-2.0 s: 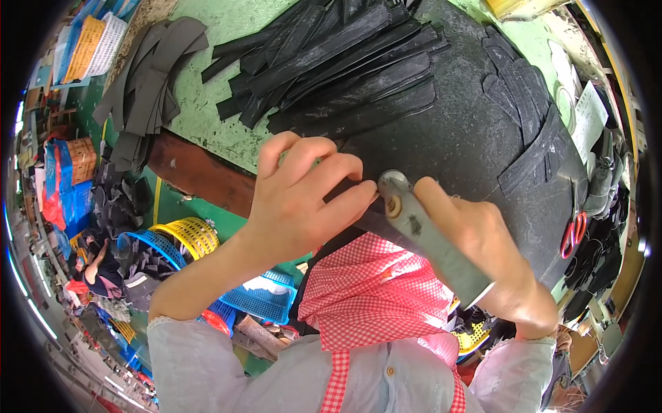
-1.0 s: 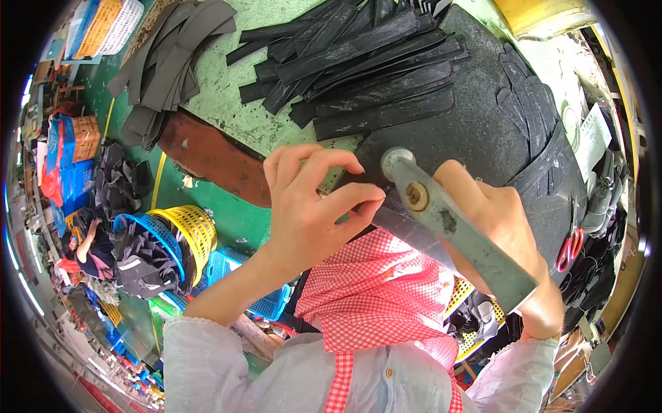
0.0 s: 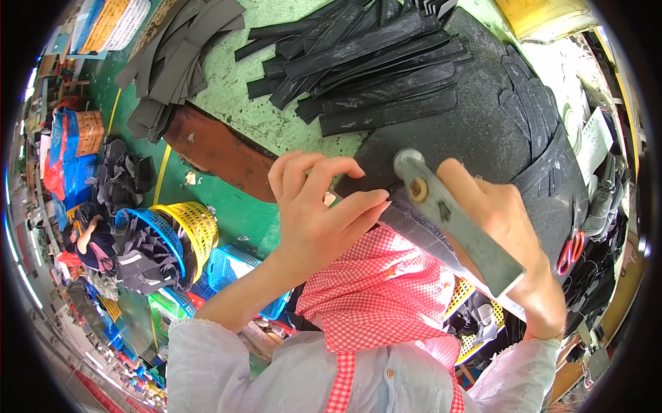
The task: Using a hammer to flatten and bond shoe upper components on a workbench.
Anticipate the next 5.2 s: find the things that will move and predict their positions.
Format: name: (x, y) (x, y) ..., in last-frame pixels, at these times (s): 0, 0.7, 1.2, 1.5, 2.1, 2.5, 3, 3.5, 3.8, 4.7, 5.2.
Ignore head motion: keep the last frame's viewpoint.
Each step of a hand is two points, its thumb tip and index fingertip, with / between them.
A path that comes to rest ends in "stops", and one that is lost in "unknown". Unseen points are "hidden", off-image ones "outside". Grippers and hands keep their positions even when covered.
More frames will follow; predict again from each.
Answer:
metal hammer with wooden handle: (450, 217) (514, 193) (488, 286) (501, 287) (522, 290) (500, 271) (483, 271) (465, 261) (462, 246) (440, 207) (405, 164)
black leather strip: (419, 229) (446, 218) (471, 211) (473, 216) (471, 219) (468, 195) (452, 177) (427, 158) (424, 161) (389, 167) (400, 115)
left hand: (364, 207)/(373, 198) (431, 241)/(443, 227) (445, 233)/(475, 221) (444, 228)/(468, 227) (447, 226)/(468, 229) (438, 222)/(457, 220) (423, 208)/(446, 204) (403, 193)/(427, 186) (390, 181)/(414, 174) (357, 169)/(376, 156) (397, 257)/(425, 247)
right hand: (435, 219)/(438, 192) (484, 208)/(483, 189) (475, 292)/(490, 272) (487, 285)/(500, 273) (492, 277)/(507, 270) (489, 273)/(500, 257) (482, 265)/(491, 253) (467, 256)/(479, 234) (465, 242)/(470, 223) (428, 215)/(432, 185) (397, 177)/(409, 166)

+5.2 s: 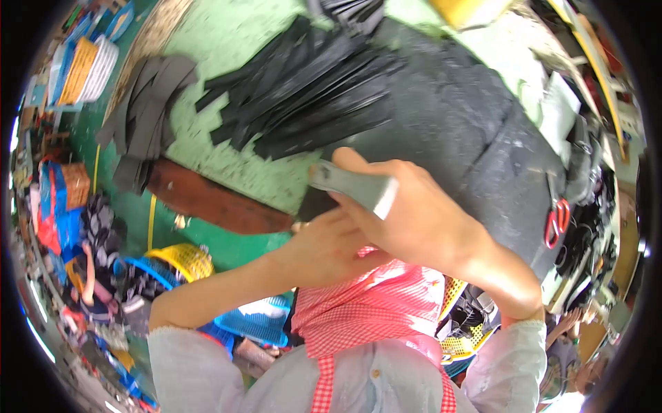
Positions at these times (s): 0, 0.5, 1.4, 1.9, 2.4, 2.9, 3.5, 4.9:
metal hammer with wooden handle: (350, 184) (531, 184) (520, 196) (467, 203) (477, 174) (442, 200) (462, 292) (463, 257)
black leather strip: (326, 148) (321, 103) stops
black leather strip: (499, 142) (499, 142) (448, 223) (414, 188) (338, 120) (408, 171) (417, 216) (394, 201)
left hand: (367, 267)/(390, 252) (463, 171)/(493, 172) (431, 240)/(449, 233) (413, 113)/(417, 63) (326, 107)/(329, 64) (395, 116)/(393, 76) (418, 238)/(454, 224) (383, 225)/(404, 219)
right hand: (344, 197)/(354, 185) (514, 182)/(512, 172) (499, 197)/(500, 190) (417, 252)/(427, 180) (437, 200)/(436, 168) (389, 237)/(402, 201) (448, 306)/(457, 283) (451, 262)/(458, 246)

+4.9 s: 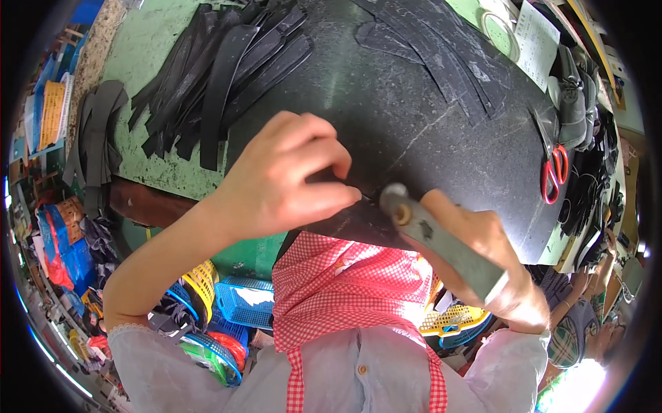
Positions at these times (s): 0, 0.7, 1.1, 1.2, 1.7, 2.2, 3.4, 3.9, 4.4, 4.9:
metal hammer with wooden handle: (434, 235) (386, 242) (385, 198) (369, 207) (347, 187) (325, 180) (305, 184) (306, 196) (308, 144) (457, 148)
black leather strip: (321, 176) (293, 159) (292, 179) (289, 187) (286, 181) (280, 190) (298, 208) (306, 215) (341, 206) (317, 178)
left hand: (333, 203)/(353, 193) (302, 188)/(315, 173) (280, 182)/(289, 168) (279, 180)/(286, 164) (264, 178)/(268, 164) (260, 180)/(257, 167) (261, 188)/(256, 178) (265, 211)/(264, 195) (352, 227)/(331, 202) (318, 202)/(336, 176)
right hand: (420, 243)/(427, 221) (385, 231)/(386, 211) (365, 222)/(369, 188) (354, 222)/(358, 188) (328, 208)/(324, 169) (303, 188)/(310, 174) (295, 186)/(298, 170) (306, 204)/(295, 178) (294, 173)/(294, 152) (413, 178)/(414, 130)

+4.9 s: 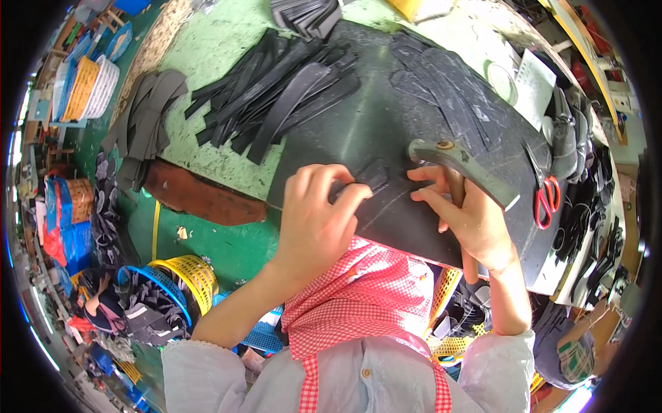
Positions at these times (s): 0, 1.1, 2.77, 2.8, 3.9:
metal hammer with wooden handle: (458, 170) (473, 244) (463, 266) (464, 266) (466, 227)
black leather strip: (346, 188) (403, 234) (412, 188) (413, 187) (384, 196)
left hand: (344, 209)/(363, 187) (382, 242)/(378, 233) (407, 215)/(427, 203) (408, 212)/(428, 199) (382, 214)/(398, 206)
right hand: (424, 193)/(426, 156) (433, 270)/(437, 238) (446, 279)/(456, 251) (446, 276)/(457, 252) (453, 237)/(459, 218)

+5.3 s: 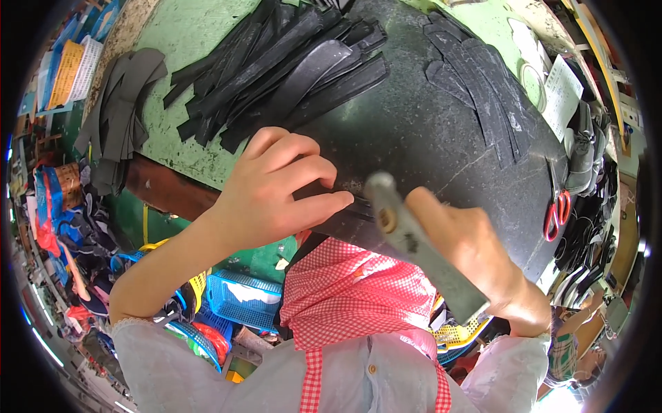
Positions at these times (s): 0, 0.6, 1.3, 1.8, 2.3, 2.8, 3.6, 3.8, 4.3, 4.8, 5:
metal hammer with wooden handle: (414, 246) (393, 218) (533, 175) (483, 275) (485, 278) (478, 262) (456, 248) (443, 246) (413, 256) (409, 234) (407, 215)
black leather strip: (352, 210) (347, 159) (339, 94) stops
black leather strip: hidden hidden (492, 99) (403, 212) (400, 215) (395, 208) (364, 199) (353, 190) (339, 189) (335, 204) (338, 202)
left hand: (324, 202)/(341, 196) (361, 282)/(384, 271) (467, 116)/(486, 102) (409, 235)/(443, 220) (409, 230)/(431, 230) (399, 224)/(419, 220) (364, 210)/(387, 207) (356, 209)/(377, 202) (339, 201)/(357, 193) (324, 197)/(339, 190) (319, 198)/(329, 190)
right hand: (401, 238)/(407, 222) (372, 227)/(375, 204) (514, 175)/(514, 158) (471, 274)/(478, 253) (466, 278)/(476, 266) (464, 266)/(474, 252) (446, 247)/(451, 232) (435, 248)/(441, 231) (417, 248)/(421, 227) (396, 237)/(403, 215) (394, 224)/(399, 200)

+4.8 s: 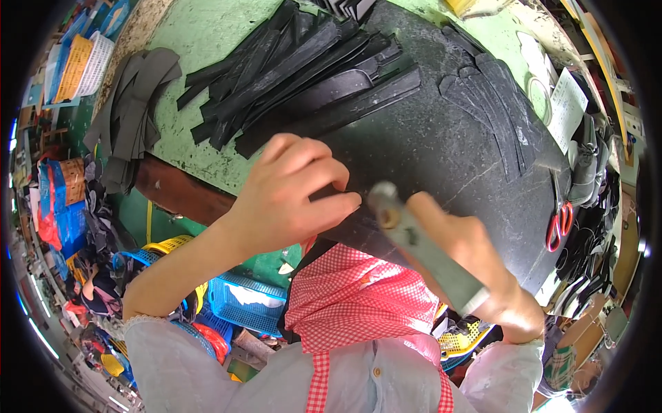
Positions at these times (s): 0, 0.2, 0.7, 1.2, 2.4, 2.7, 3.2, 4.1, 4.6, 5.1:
metal hammer with wooden handle: (418, 243) (416, 224) (394, 235) (386, 238) (398, 226) (398, 214) (472, 287) (462, 270) (460, 247) (431, 237)
black leather strip: (346, 212) (349, 210) (346, 213) (352, 231) (386, 246) (389, 244) (394, 206) (385, 208) (364, 205) (355, 206)
left hand: (335, 204)/(351, 199) (330, 205)/(341, 198) (323, 205)/(333, 193) (324, 216)/(333, 202) (357, 262)/(367, 237) (381, 267)/(391, 236) (404, 230)/(424, 215) (388, 220)/(406, 215) (369, 214)/(386, 207) (339, 200)/(353, 196)
right hand: (406, 245)/(413, 225) (404, 232)/(410, 210) (387, 242)/(391, 215) (384, 234)/(388, 212) (388, 235)/(392, 210) (388, 227)/(388, 199) (453, 281)/(466, 275) (449, 265)/(460, 248) (441, 255)/(452, 229) (418, 247)/(425, 220)

